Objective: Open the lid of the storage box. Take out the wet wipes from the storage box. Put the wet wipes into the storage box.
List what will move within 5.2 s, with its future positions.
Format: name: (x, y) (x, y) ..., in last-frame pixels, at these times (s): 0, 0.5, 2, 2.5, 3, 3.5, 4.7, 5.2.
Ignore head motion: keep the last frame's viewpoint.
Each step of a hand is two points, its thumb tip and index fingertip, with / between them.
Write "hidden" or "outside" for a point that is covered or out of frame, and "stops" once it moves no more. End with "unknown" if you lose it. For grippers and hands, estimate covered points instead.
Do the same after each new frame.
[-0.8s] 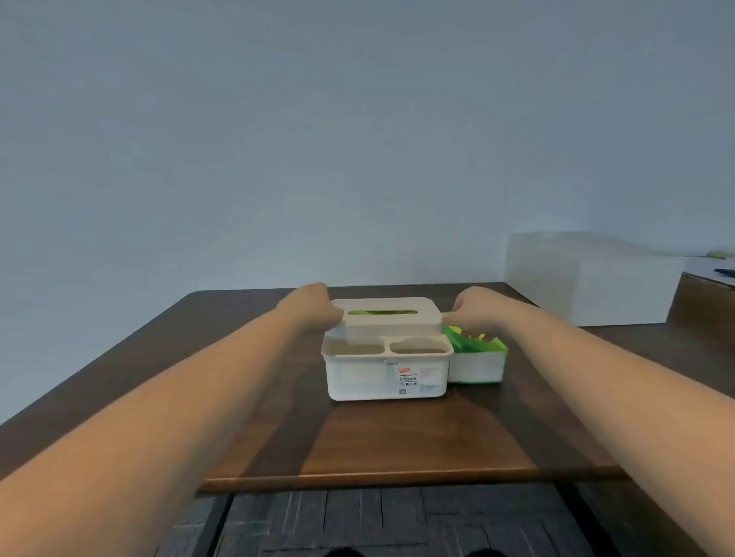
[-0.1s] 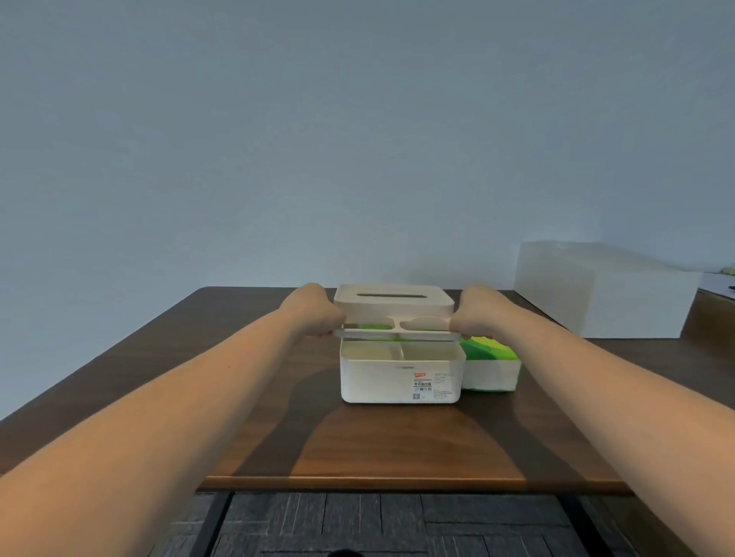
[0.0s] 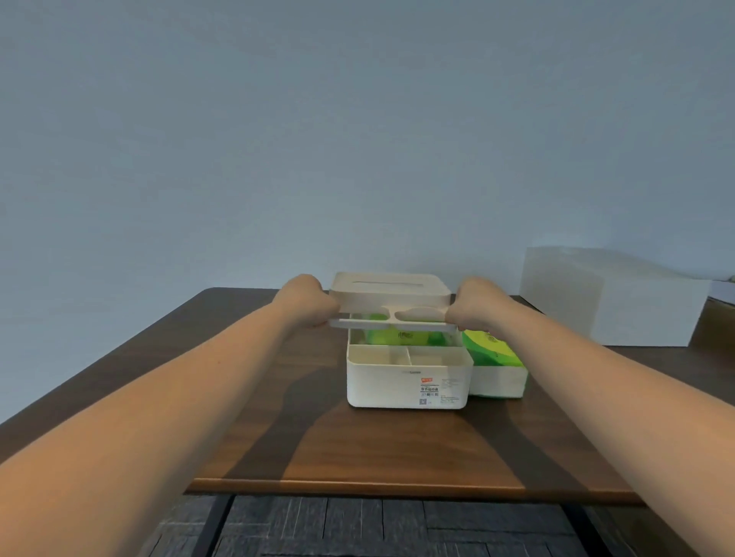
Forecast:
white slotted box lid: (390, 299) (273, 303) (278, 329) (278, 329) (278, 329) (278, 329) (278, 329) (238, 328)
flat green wipes pack: (402, 335) (402, 335) (402, 335) (402, 335) (411, 324) (369, 274) (335, 310) (335, 310)
thick green wipes pack: (495, 364) (495, 364) (495, 364) (495, 364) (497, 360) (491, 337) (394, 321) (398, 317)
left hand: (324, 307)/(324, 312) (214, 325)/(219, 327) (312, 299)/(309, 301) (393, 323)/(380, 304) (385, 319)/(381, 319) (342, 268)/(343, 274) (280, 312)/(287, 315) (236, 330)/(231, 325)
right hand: (460, 316)/(461, 321) (349, 311)/(348, 312) (395, 279)/(394, 284) (466, 330)/(489, 319) (455, 347)/(479, 320) (453, 327)/(478, 303) (385, 336)/(367, 312) (313, 301)/(312, 288)

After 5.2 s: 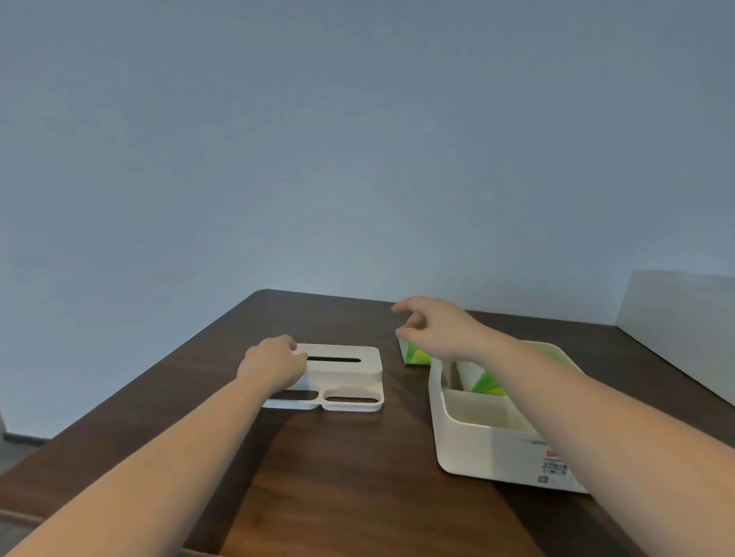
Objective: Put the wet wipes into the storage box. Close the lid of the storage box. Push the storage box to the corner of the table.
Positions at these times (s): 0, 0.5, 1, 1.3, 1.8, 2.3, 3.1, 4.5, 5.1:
white slotted box lid: (325, 373) (321, 372) (345, 333) (445, 328) (585, 381) (586, 383) (578, 395) (701, 371) (660, 305)
white storage box: (500, 431) (500, 431) (500, 431) (500, 431) (500, 431) (500, 431) (500, 431) (564, 412) (600, 359)
thick green wipes pack: (485, 378) (485, 378) (485, 378) (485, 378) (485, 378) (485, 378) (485, 378) (591, 341) (616, 302)
left hand: (298, 350)/(291, 340) (283, 360)/(276, 360) (302, 316)/(289, 310) (360, 298)/(342, 288) (453, 330)/(432, 311) (436, 345)/(435, 325) (463, 342)/(452, 360) (509, 358)/(508, 380) (554, 323)/(554, 328)
right hand: (396, 328)/(391, 309) (367, 359)/(374, 348) (401, 313)/(401, 299) (470, 302)/(472, 298) (568, 359)/(573, 363) (556, 356)/(558, 357) (558, 355)/(559, 367) (665, 424)/(651, 413) (671, 350)/(662, 346)

